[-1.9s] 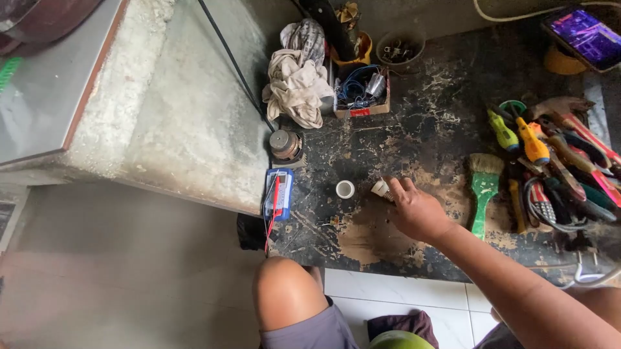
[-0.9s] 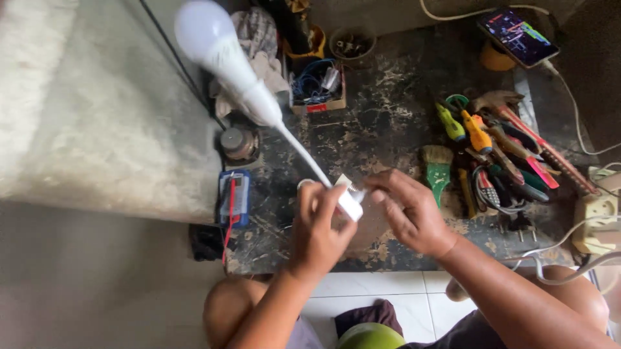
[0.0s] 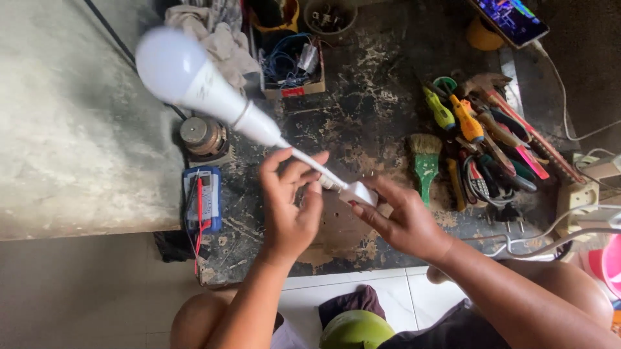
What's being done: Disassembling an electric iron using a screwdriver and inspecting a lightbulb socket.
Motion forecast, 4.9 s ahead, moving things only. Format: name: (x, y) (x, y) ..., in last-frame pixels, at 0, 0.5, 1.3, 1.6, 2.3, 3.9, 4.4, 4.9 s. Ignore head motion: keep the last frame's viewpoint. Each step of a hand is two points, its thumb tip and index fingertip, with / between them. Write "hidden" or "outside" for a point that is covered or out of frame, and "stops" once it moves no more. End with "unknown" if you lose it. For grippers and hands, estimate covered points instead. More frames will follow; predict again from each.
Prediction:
white LED bulb in flexible plug-in holder: (254, 123) (242, 143) (232, 180) (231, 179) (226, 188) hidden hidden hidden
small white bulb body with screw base: (327, 181) (327, 181) (327, 181) (327, 181) (327, 181) (327, 181) (325, 180) (341, 175)
left hand: (318, 188)/(294, 153) (254, 170)/(266, 162) (219, 184)/(247, 172) (217, 186)/(246, 172) (256, 202)/(259, 177) unknown
right hand: (352, 208)/(350, 188) (343, 231)/(339, 213) (339, 229)/(335, 208) (342, 223)/(337, 204) (342, 229)/(343, 209) (348, 221)/(338, 198) (332, 197)/(335, 175) (350, 186)/(352, 170)

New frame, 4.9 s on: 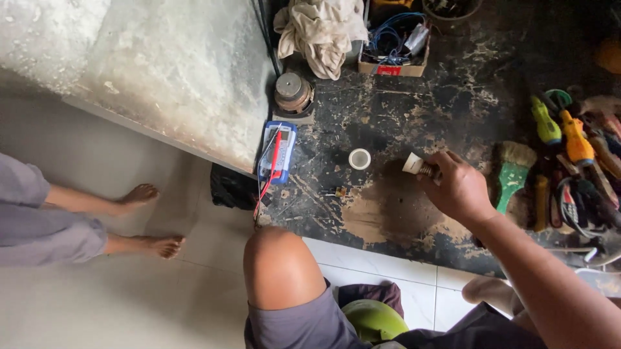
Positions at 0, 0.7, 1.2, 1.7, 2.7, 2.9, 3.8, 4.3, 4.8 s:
small white bulb body with screw base: (417, 166) (424, 171) (429, 169) (414, 168) (404, 166) (404, 164) (394, 164) stops
small white bulb dome cap: (359, 159) (359, 159) (359, 159) (366, 152) (360, 159) (361, 160) (370, 161) stops
right hand: (423, 179)/(429, 163) (433, 178)/(435, 166) (434, 179)/(441, 164) (419, 176)/(423, 160) (409, 174)/(408, 155) (414, 174)/(411, 153) (400, 178)/(401, 157) (399, 179)/(398, 159) (394, 179)/(395, 158)

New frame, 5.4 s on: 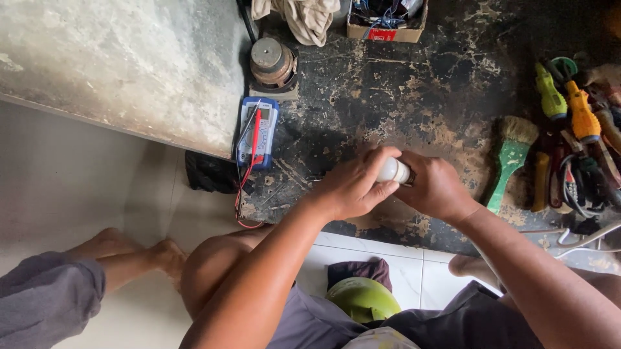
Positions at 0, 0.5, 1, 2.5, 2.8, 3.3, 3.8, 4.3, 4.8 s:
small white bulb body with screw base: (403, 173) (405, 175) (404, 172) (404, 160) (399, 159) (409, 156) (399, 151) (364, 130) (335, 137)
small white bulb dome cap: (387, 170) (392, 172) (390, 168) (334, 139) (329, 140) (321, 142) (312, 144) stops
left hand: (397, 180)/(400, 156) (401, 184)/(402, 160) (399, 180)/(396, 160) (336, 141)/(338, 125) (329, 139)/(329, 125) (347, 140)/(336, 124) (396, 172)/(394, 138) (365, 145)/(355, 124) (330, 150)/(325, 127)
right hand: (389, 185)/(393, 167) (403, 184)/(402, 171) (404, 181)/(407, 167) (414, 169)/(419, 150) (410, 167)/(409, 149) (400, 170)/(397, 156) (386, 165)/(385, 151) (386, 176)/(382, 163) (378, 190)/(375, 180)

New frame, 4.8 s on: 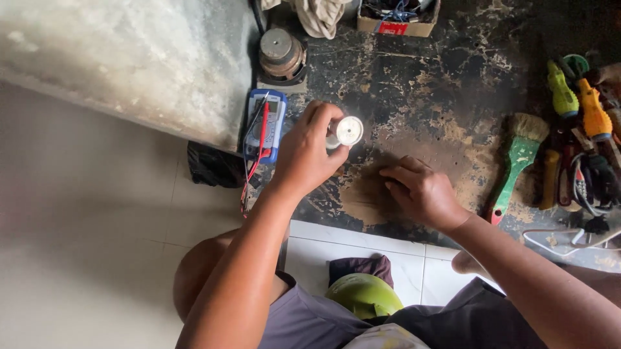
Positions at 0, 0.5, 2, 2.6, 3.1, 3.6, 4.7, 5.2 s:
small white bulb body with screw base: (348, 131) (338, 137) (363, 166) (366, 169) (363, 170) (351, 148) (329, 114) (360, 128)
tiny circuit board with wire leads: hidden hidden (392, 189) (395, 186) (391, 184) (402, 169) hidden hidden
left hand: (342, 145)/(338, 121) (334, 153)/(328, 128) (347, 176)/(355, 158) (350, 180)/(358, 163) (348, 181)/(355, 165) (344, 164)/(340, 142) (328, 132)/(314, 111) (372, 148)/(356, 113)
right hand: (388, 186)/(385, 176) (338, 182)/(347, 165) (382, 192)/(403, 190) (386, 193)/(405, 190) (381, 191)/(398, 186) (394, 174)/(412, 168) (430, 129)/(424, 121) (439, 233)/(438, 228)

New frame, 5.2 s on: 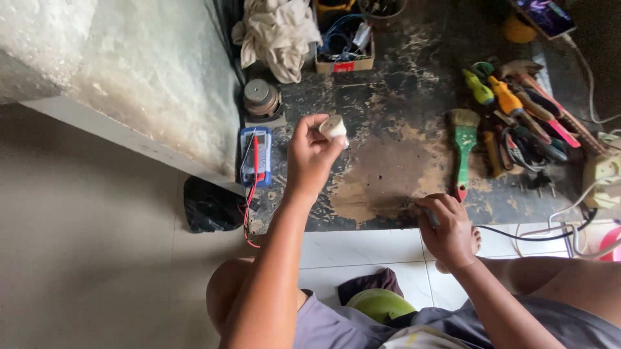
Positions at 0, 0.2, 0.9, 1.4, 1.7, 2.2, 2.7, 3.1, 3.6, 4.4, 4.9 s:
small white bulb body with screw base: (333, 127) (341, 139) (348, 158) (358, 171) (358, 176) (358, 177) (361, 173) (358, 172) (354, 171) (349, 168) (352, 173)
green paintbrush with red tip: (465, 145) (465, 145) (465, 147) (470, 156) (451, 175) (428, 179) (443, 171) (434, 181) (425, 188) (426, 189) (418, 182)
left hand: (345, 139)/(327, 118) (346, 153)/(338, 128) (343, 171)/(349, 147) (349, 183)/(356, 163) (349, 189)/(357, 169) (356, 190)/(358, 166) (361, 188)/(362, 165) (355, 187)/(359, 163) (346, 186)/(353, 163) stops
right hand: (420, 210)/(417, 204) (430, 209)/(429, 203) (456, 177)/(471, 167) (473, 157)/(488, 154) (449, 171)/(456, 172) (434, 179)/(444, 179) (440, 171)/(448, 172) (433, 178)/(442, 181) (415, 184)/(420, 181) (413, 188)/(425, 183) (409, 189)/(417, 184)

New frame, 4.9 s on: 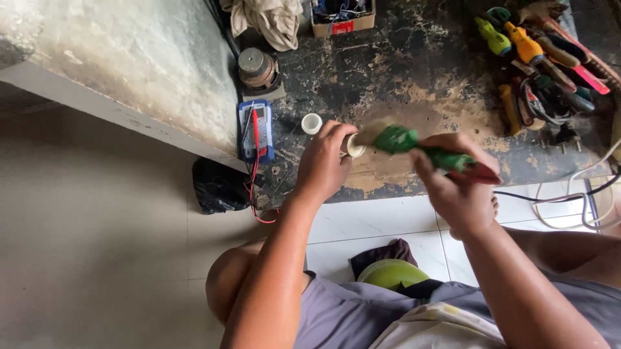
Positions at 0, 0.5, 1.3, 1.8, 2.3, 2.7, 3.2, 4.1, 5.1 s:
small white bulb body with screw base: (354, 145) (355, 149) (353, 149) (352, 149) (336, 130) (336, 130) (337, 130) (343, 134) (349, 137)
green paintbrush with red tip: (422, 147) (434, 140) (420, 152) (421, 151) (422, 155) (417, 155) (410, 151) (393, 153) (400, 156)
left hand: (346, 160)/(354, 133) (346, 162)/(356, 137) (343, 163)/(354, 139) (343, 164)/(353, 140) (327, 142)/(333, 119) (331, 145)/(333, 120) (345, 143)/(334, 120) (352, 137)/(338, 128) (366, 147)/(351, 131)
right hand: (413, 157)/(422, 151) (430, 145)/(438, 139) (406, 156)/(419, 144) (412, 154)/(419, 147) (416, 155)/(421, 149) (410, 160)/(414, 150) (406, 157)/(408, 148) (387, 164)/(394, 150) (389, 161)/(396, 149)

